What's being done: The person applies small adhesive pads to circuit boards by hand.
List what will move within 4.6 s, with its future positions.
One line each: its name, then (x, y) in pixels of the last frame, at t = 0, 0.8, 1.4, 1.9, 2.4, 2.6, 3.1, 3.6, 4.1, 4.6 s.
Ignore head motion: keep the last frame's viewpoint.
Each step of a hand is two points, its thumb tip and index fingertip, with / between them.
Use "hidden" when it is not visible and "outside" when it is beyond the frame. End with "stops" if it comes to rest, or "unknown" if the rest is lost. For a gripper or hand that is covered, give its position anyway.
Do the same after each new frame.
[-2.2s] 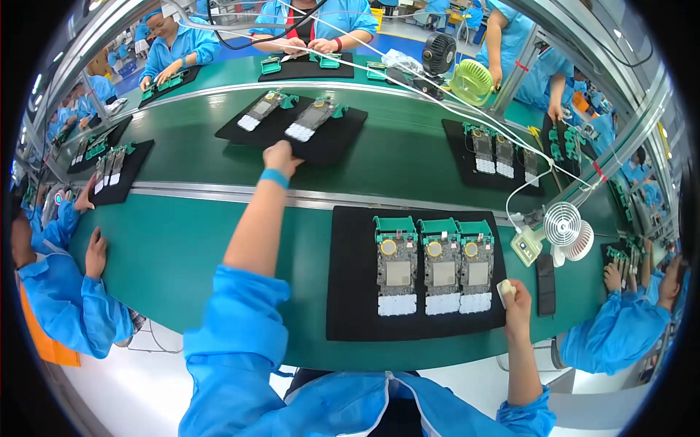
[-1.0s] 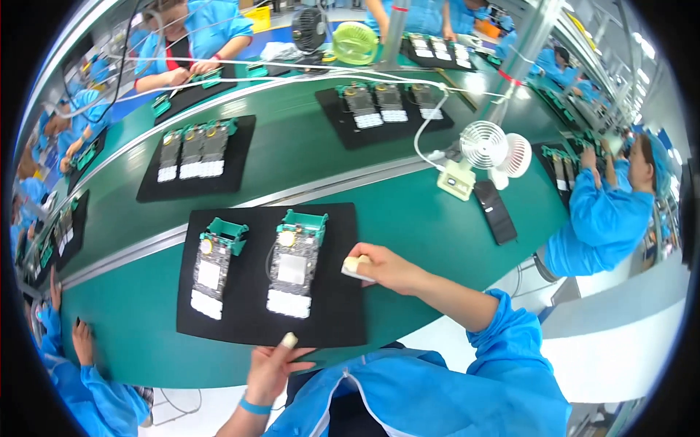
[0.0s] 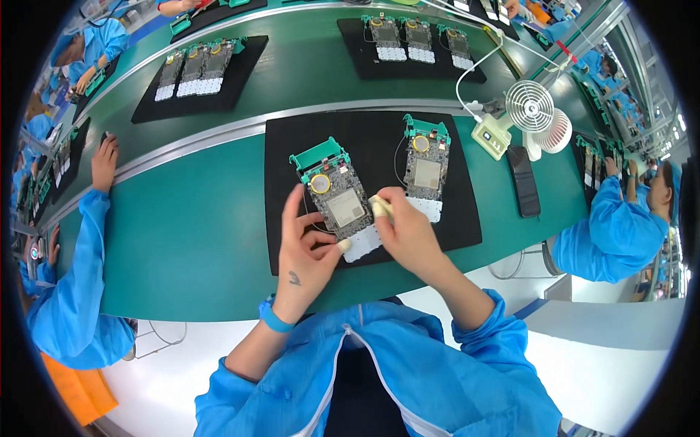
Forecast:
circuit board with green bracket: (341, 201) (343, 187) (340, 182) (339, 173) (342, 192) (343, 192) (335, 183) (342, 189) stops
small cream-wrapped flat pressing tool: (381, 205) (371, 213) (386, 193) (344, 169) (344, 169) (339, 167) (331, 169) (341, 163) (337, 161) (344, 182)
left hand: (344, 248)/(300, 189) (348, 221)/(339, 221) (298, 179)/(297, 150) (321, 177)/(314, 150) (315, 192)/(313, 161) (314, 187)/(313, 158) (317, 196)/(317, 157) (317, 187)/(316, 159) (314, 179)/(315, 158) (311, 180)/(315, 158)
right hand: (379, 216)/(381, 196) (365, 223)/(370, 205) (382, 200)/(382, 183) (346, 177)/(342, 164) (339, 183)/(331, 170) (337, 176)/(329, 167) (331, 186)/(327, 170) (335, 173)/(330, 164) (330, 170)/(327, 160) (340, 191)/(327, 175)

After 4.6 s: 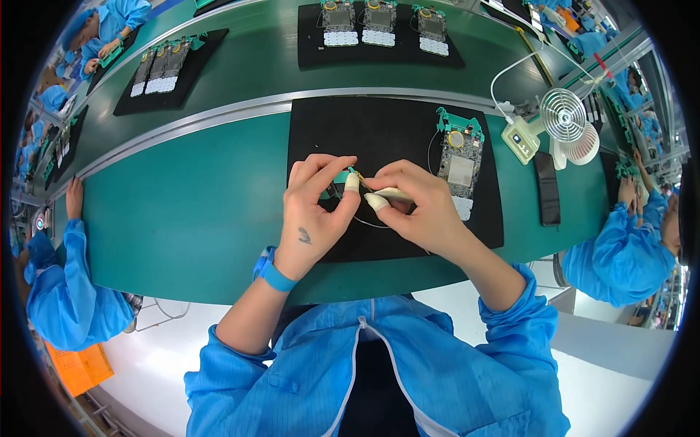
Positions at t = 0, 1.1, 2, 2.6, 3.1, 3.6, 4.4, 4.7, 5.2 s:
circuit board with green bracket: (383, 201) (347, 213) (352, 204) (352, 202) (353, 202) (353, 200) (357, 201) stops
small cream-wrapped flat pressing tool: (388, 196) (364, 232) (355, 239) (348, 234) (344, 231) (355, 227) (353, 228) (362, 229) (361, 228)
left hand: (346, 188)/(353, 161) (324, 253)/(317, 212) (330, 238)/(316, 199) (332, 237)/(317, 197) (331, 233)/(317, 194) (332, 224)/(317, 186) (344, 228)/(321, 180) (345, 225)/(322, 178) (350, 225)/(323, 175)
right hand: (382, 206)/(368, 184) (360, 244)/(352, 230) (350, 258)/(352, 233) (339, 249)/(346, 231) (335, 244)/(345, 229) (361, 240)/(353, 217) (345, 245)/(352, 227) (356, 241)/(364, 227) (353, 240)/(362, 226)

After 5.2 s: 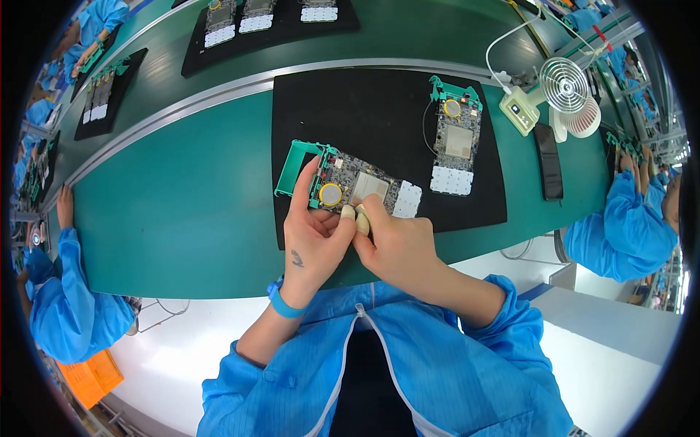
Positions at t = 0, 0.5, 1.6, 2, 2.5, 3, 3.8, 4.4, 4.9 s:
circuit board with green bracket: (357, 185) (341, 184) (432, 137) (491, 108) stops
circuit board with green bracket: (456, 135) (456, 135) (491, 126) (392, 153) (390, 153) (397, 143) (401, 143) (418, 133) (424, 152)
small cream-wrapped flat pressing tool: (362, 216) (371, 207) (512, 123) (416, 136) (431, 180) (427, 177) (438, 149) (414, 117) (422, 121)
left hand: (349, 213)/(315, 158) (337, 198)/(313, 145) (396, 132)/(415, 81) (368, 158)/(358, 121) (392, 189)/(384, 186) (395, 180)/(386, 179) (359, 126)/(372, 90) (394, 143)/(393, 96) (384, 144)/(388, 109)
right hand: (354, 229)/(363, 214) (384, 218)/(367, 199) (507, 123)/(505, 114) (414, 145)/(412, 134) (425, 189)/(431, 167) (418, 188)/(426, 169) (435, 157)/(432, 141) (414, 137)/(412, 110) (416, 135)/(409, 118)

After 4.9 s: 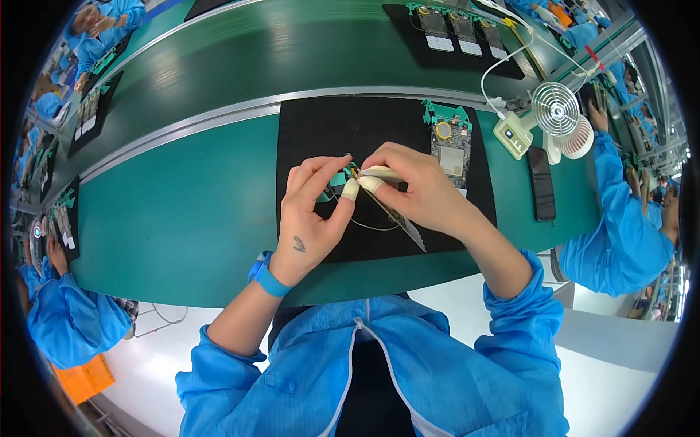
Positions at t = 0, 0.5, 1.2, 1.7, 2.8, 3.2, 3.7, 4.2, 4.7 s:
circuit board with green bracket: (381, 201) (387, 198) (375, 184) (364, 209) (363, 208) (366, 205) (365, 203) (365, 202) (354, 193)
small cream-wrapped flat pressing tool: (380, 173) (387, 165) (378, 204) (376, 198) (369, 236) (362, 234) (357, 236) (356, 233) (360, 222)
left hand: (344, 194)/(348, 162) (350, 184)/(354, 156) (343, 183)/(357, 150) (329, 224)/(332, 191) (342, 239)/(328, 199) (342, 237)/(327, 196) (343, 237)/(329, 195) (343, 235)/(328, 194) (332, 219)/(319, 181)
right hand: (373, 186)/(367, 169) (377, 179)/(373, 165) (384, 216)/(377, 200) (368, 212)/(361, 198) (362, 252)/(366, 228) (352, 248)/(361, 229) (349, 247)/(358, 233) (350, 243)/(359, 229) (362, 234)/(358, 213)

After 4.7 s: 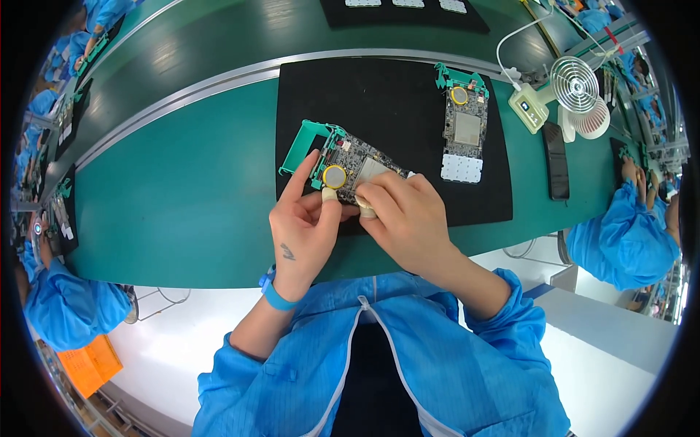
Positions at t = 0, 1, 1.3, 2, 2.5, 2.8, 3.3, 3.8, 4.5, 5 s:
black foam mat with two circuit boards: (392, 142) (392, 142) (392, 142) (392, 142) (392, 142) (382, 134) (178, 116) (119, 62) stops
circuit board with green bracket: (465, 123) (465, 123) (465, 123) (465, 123) (465, 123) (455, 125) (178, 93) (125, 38) stops
circuit board with green bracket: (358, 169) (363, 165) (369, 167) (346, 170) (387, 136) (371, 95) (117, 105) (102, 74) stops
black foam mat with three circuit boards: (404, 9) (404, 9) (404, 9) (404, 9) (404, 9) (404, 9) (404, 9) (404, 9) (335, 36) (401, 136)
circuit board with green bracket: outside outside outside outside outside outside outside outside (266, 30) (344, 130)
small cream-wrapped flat pressing tool: (364, 202) (371, 200) (365, 204) (365, 199) (488, 136) (496, 150) (342, 136) (383, 142) (457, 103) (528, 133)
left hand: (333, 198)/(317, 156) (348, 198)/(325, 144) (352, 196)/(323, 141) (336, 190)/(319, 135) (349, 138)/(357, 80) (332, 166)/(331, 149) (210, 187)/(232, 179) (233, 31)/(234, 38) (227, 116)/(223, 95) (294, 230)/(284, 189)
right hand: (367, 215)/(362, 192) (362, 215)/(369, 193) (357, 212)/(365, 195) (380, 214)/(366, 202) (487, 144)/(490, 131) (493, 151)/(492, 145) (339, 143)/(332, 137) (376, 146)/(370, 137) (450, 108)/(449, 100) (516, 138)/(518, 128)

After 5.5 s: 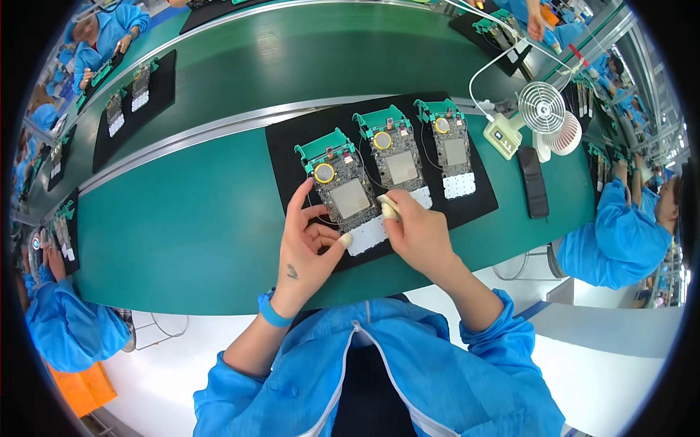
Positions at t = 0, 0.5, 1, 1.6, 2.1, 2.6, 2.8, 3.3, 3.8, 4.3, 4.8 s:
circuit board with green bracket: (346, 192) (347, 186) (350, 183) (359, 190) (335, 179) (343, 180) (351, 190) (356, 183) (362, 183) (344, 171) (369, 178)
small cream-wrapped flat pressing tool: (388, 204) (379, 218) (371, 218) (390, 184) (338, 173) (352, 171) (356, 170) (352, 164) (370, 173) (364, 199) (371, 155)
left hand: (347, 238)/(311, 183) (351, 220)/(341, 221) (353, 219)/(344, 220) (326, 183)/(332, 150) (330, 199)/(328, 158) (329, 202)/(327, 161) (328, 197)/(326, 164) (327, 186)/(328, 162) (328, 181)/(328, 162) (324, 182)/(329, 156) (341, 181)/(349, 149)
right hand: (389, 215)/(388, 194) (371, 229)/(378, 212) (368, 228)/(373, 212) (383, 195)/(383, 179) (348, 192)/(342, 167) (349, 190)/(343, 167) (352, 182)/(347, 169) (346, 176)/(340, 165) (355, 184)/(346, 170) (357, 206)/(349, 189) (368, 169)/(362, 155)

